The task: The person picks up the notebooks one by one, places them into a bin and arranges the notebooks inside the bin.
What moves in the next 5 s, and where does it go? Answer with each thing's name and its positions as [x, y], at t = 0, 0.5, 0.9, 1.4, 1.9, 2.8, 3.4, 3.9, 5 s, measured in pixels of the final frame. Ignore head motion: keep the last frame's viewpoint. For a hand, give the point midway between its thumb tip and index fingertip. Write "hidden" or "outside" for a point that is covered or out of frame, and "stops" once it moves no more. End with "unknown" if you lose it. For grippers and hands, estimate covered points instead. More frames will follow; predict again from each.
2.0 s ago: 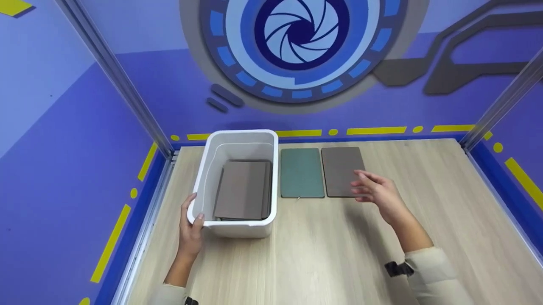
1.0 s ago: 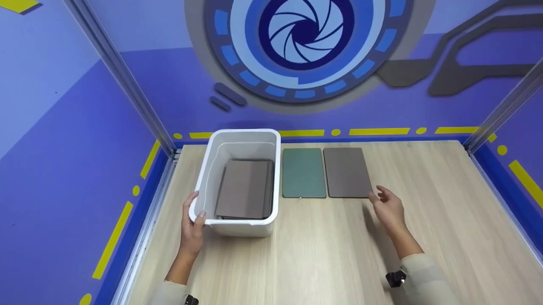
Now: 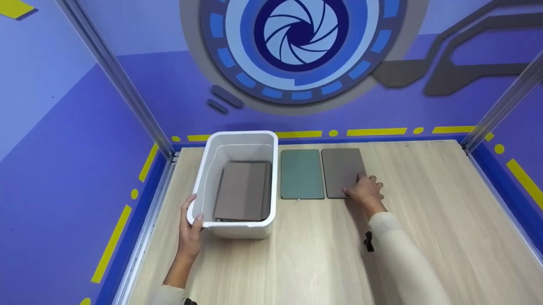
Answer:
brown notebook: [344, 173] [345, 173] [346, 173] [348, 175] [351, 182] [354, 208] stops
right hand: [355, 185] [355, 185] [356, 185] [358, 185] [367, 191] [373, 216] stops

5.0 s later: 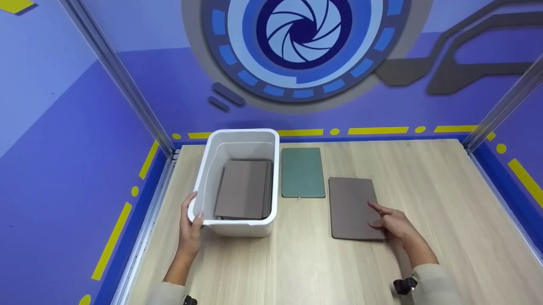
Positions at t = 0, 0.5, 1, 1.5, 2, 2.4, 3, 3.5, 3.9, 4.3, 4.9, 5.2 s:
brown notebook: [356, 208] [355, 208] [356, 208] [355, 206] [353, 196] [342, 184] [306, 170] [271, 167] [243, 178] [245, 186] stops
right hand: [372, 216] [372, 214] [375, 214] [375, 212] [375, 200] [364, 189] [331, 174] [294, 168] [266, 171] [270, 174] [315, 160] [346, 174]

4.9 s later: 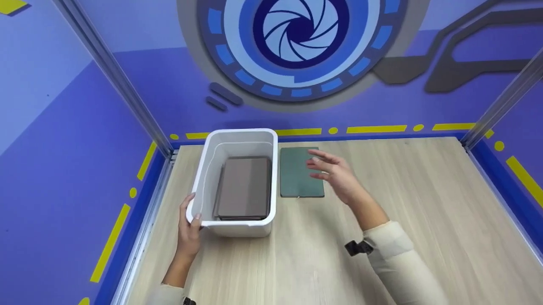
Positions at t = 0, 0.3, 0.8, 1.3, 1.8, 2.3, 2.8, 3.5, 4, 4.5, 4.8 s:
green notebook: [301, 172] [301, 172] [301, 172] [301, 172] [301, 172] [301, 172] [300, 173] [303, 175] [310, 187] [314, 195] [313, 195]
right hand: [313, 159] [344, 173] [365, 193] [358, 194] [339, 187] [316, 179] [313, 184] [320, 184] [329, 193] [334, 202] [335, 204]

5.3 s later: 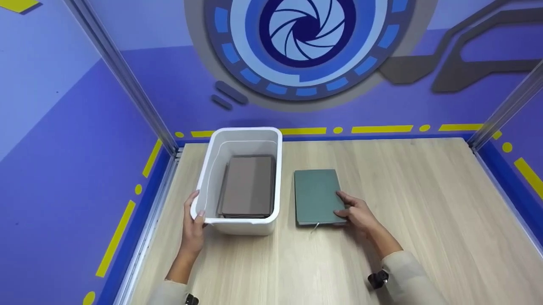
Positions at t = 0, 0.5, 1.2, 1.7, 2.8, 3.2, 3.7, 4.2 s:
green notebook: [319, 197] [319, 195] [318, 191] [320, 182] [310, 164] [303, 159] [284, 155] [258, 163]
right hand: [338, 203] [339, 202] [339, 198] [342, 190] [336, 173] [329, 167] [309, 163] [281, 166]

